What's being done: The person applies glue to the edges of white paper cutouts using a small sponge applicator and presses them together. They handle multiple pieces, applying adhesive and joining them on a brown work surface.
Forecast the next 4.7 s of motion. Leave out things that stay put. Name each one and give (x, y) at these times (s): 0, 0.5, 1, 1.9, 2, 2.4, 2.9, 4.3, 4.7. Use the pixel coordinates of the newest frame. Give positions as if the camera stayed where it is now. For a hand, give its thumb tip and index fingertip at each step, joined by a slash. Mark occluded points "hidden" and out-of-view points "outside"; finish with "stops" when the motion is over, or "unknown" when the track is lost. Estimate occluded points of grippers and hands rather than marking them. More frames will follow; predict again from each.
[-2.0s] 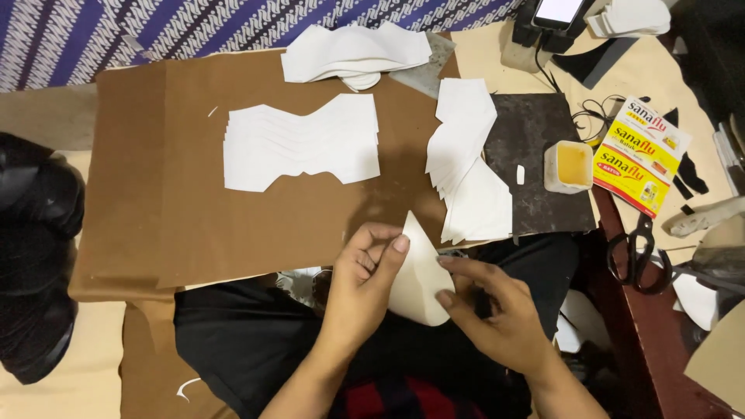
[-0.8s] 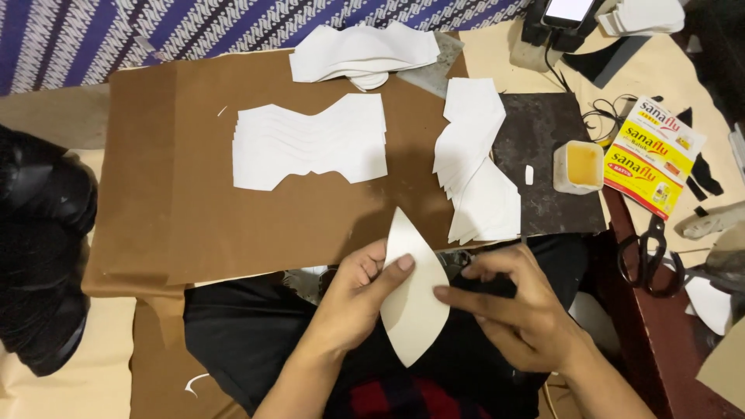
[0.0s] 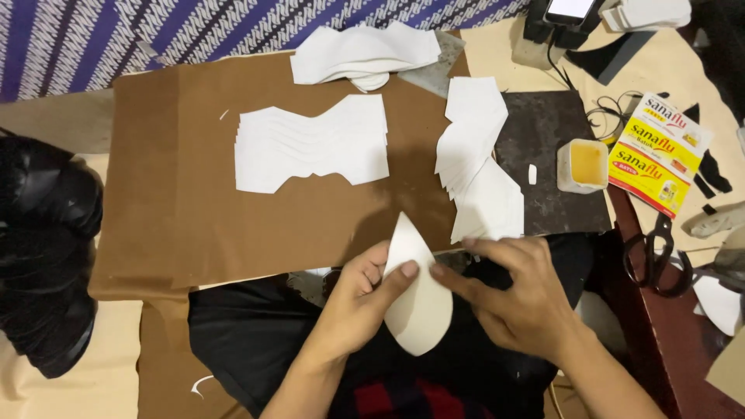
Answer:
white leaf-shaped cutout: (418, 289) (418, 283) (412, 282) (430, 240) (440, 234) (457, 231) (449, 271) (436, 231) (434, 238)
left hand: (414, 264)/(427, 262) (410, 259)/(422, 256) (403, 258)/(417, 244) (438, 246)/(441, 241) (447, 240)/(451, 230) (462, 238)/(468, 235) (454, 275)/(462, 263) (445, 251)/(446, 223) (438, 261)/(446, 239)
right hand: (483, 282)/(436, 273) (478, 286)/(434, 273) (497, 290)/(464, 284) (568, 174)/(582, 171) (571, 173)/(579, 176) (590, 185)/(598, 193) (509, 288)/(478, 260) (466, 284)/(476, 240) (477, 278)/(457, 251)

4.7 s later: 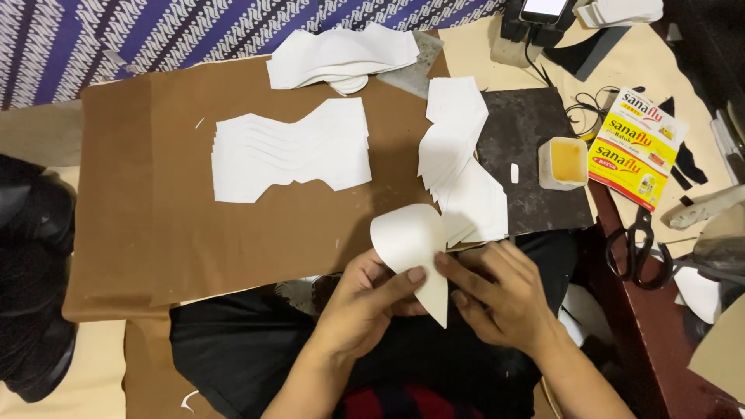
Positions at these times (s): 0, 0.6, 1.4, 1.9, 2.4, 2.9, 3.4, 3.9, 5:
white leaf-shaped cutout: (414, 248) (414, 240) (402, 230) (407, 241) (388, 226) (397, 224) (402, 218) (400, 208) (400, 208)
left hand: (419, 271)/(427, 248) (419, 259)/(425, 239) (408, 244)/(414, 231) (417, 264)/(421, 240) (398, 248)/(388, 214) (391, 226)/(389, 208) (398, 223)/(380, 217) (442, 202)/(434, 204) (460, 224)/(450, 222)
right hand: (459, 287)/(438, 260) (469, 286)/(441, 268) (457, 279)/(429, 275) (479, 255)/(445, 253) (461, 288)/(420, 302) (488, 274)/(480, 254) (491, 237)/(502, 209) (481, 209)/(509, 188) (554, 198)/(567, 185)

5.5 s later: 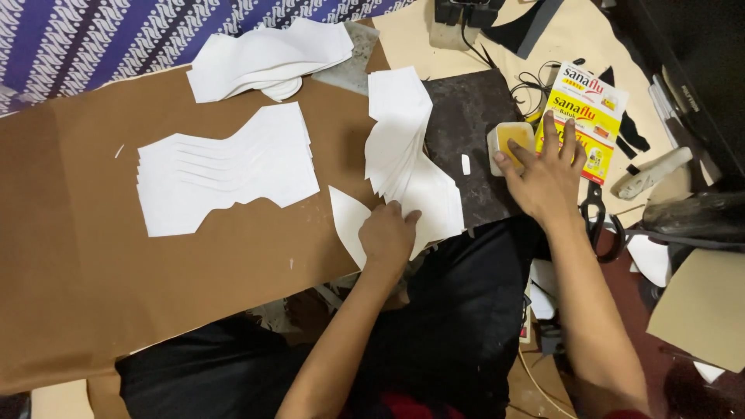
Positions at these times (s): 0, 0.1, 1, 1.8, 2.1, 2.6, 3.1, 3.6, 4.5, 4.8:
white leaf-shaped cutout: (433, 204) (433, 203) (392, 264) (384, 292) (395, 303) (389, 339) (379, 353) (385, 355) (374, 335) (370, 348)
left hand: (418, 214)/(399, 220) (414, 215)/(395, 215) (374, 230)/(382, 231) (320, 222)/(360, 266) (307, 243)/(370, 279) (379, 314)/(390, 301) (374, 328)/(385, 317) (382, 334)/(390, 322) (356, 291)/(363, 302) (375, 328)/(390, 312)
right hand: (497, 156)/(509, 149) (498, 156)/(506, 155) (520, 179)/(542, 169) (513, 208)/(528, 200) (411, 283)/(459, 219) (438, 339)/(415, 306) (424, 317)/(401, 304) (428, 324)/(407, 292) (403, 344)/(395, 315) (420, 372)/(394, 308)

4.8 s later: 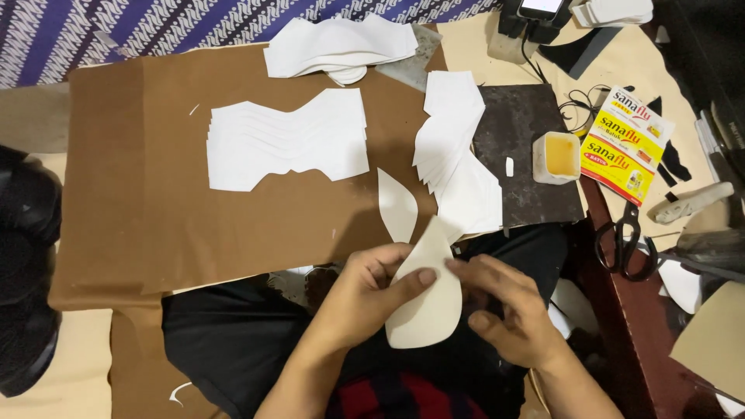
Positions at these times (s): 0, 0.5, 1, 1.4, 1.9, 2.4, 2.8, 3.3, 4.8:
white leaf-shaped cutout: (424, 293) (420, 293) (426, 284) (421, 287) (418, 282) (426, 282) (408, 259) (398, 243) (414, 274)
left hand: (432, 274)/(444, 266) (427, 284)/(434, 267) (425, 265)/(427, 261) (415, 251)/(417, 257) (423, 265)/(430, 259) (439, 280)/(445, 261) (403, 242)/(415, 231) (407, 246)/(412, 236) (426, 282)/(429, 261)
right hand: (471, 315)/(448, 263) (495, 292)/(473, 275) (480, 293)/(451, 268) (476, 291)/(446, 265) (485, 287)/(447, 272) (491, 270)/(449, 255) (521, 287)/(516, 275) (549, 164)/(555, 157) (483, 270)/(466, 261)

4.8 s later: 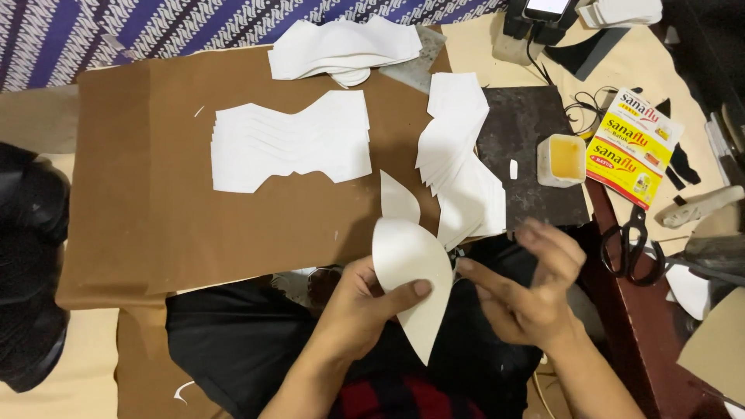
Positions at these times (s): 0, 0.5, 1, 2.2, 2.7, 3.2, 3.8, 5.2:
white leaf-shaped cutout: (414, 277) (408, 255) (408, 246) (395, 239) (398, 242) (360, 218) (385, 218) (390, 206)
left hand: (426, 286)/(430, 265) (418, 262)/(419, 251) (425, 276)/(426, 245) (405, 260)/(407, 238) (409, 264)/(409, 243) (352, 219)/(357, 214) (382, 221)/(371, 200) (388, 226)/(384, 206)
right hand: (484, 274)/(467, 265) (464, 289)/(433, 264) (442, 293)/(449, 252) (462, 290)/(425, 283) (465, 259)/(418, 268) (477, 259)/(504, 221) (488, 263)/(510, 231) (483, 192)/(516, 162)

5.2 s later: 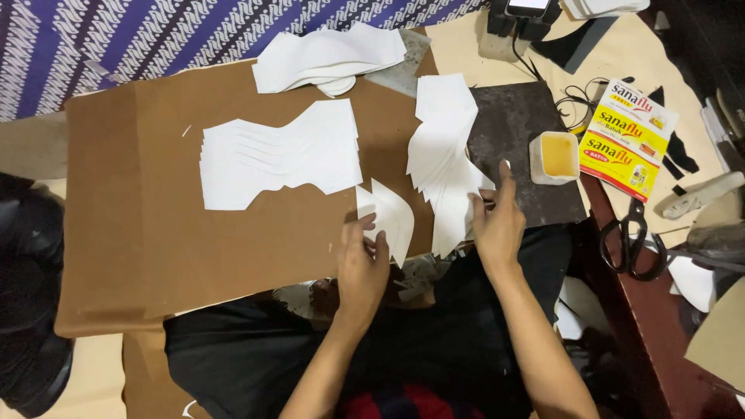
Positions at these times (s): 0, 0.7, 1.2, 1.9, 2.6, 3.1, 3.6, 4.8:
white leaf-shaped cutout: (461, 207) (397, 266) (399, 264) (406, 282) (415, 310) (421, 314) (414, 303) (412, 316)
left hand: (379, 237)/(374, 217) (410, 255)/(410, 247) (396, 247)/(408, 242) (404, 260)/(409, 248) (414, 285)/(420, 269) (422, 289)/(427, 281) (402, 268)/(413, 257) (417, 293)/(424, 289)
right hand: (474, 196)/(506, 164) (531, 178)/(554, 161) (557, 173)/(564, 164) (520, 229)/(513, 220) (471, 280)/(440, 269) (450, 290)/(425, 266) (466, 316)/(426, 299) (468, 293)/(428, 274)

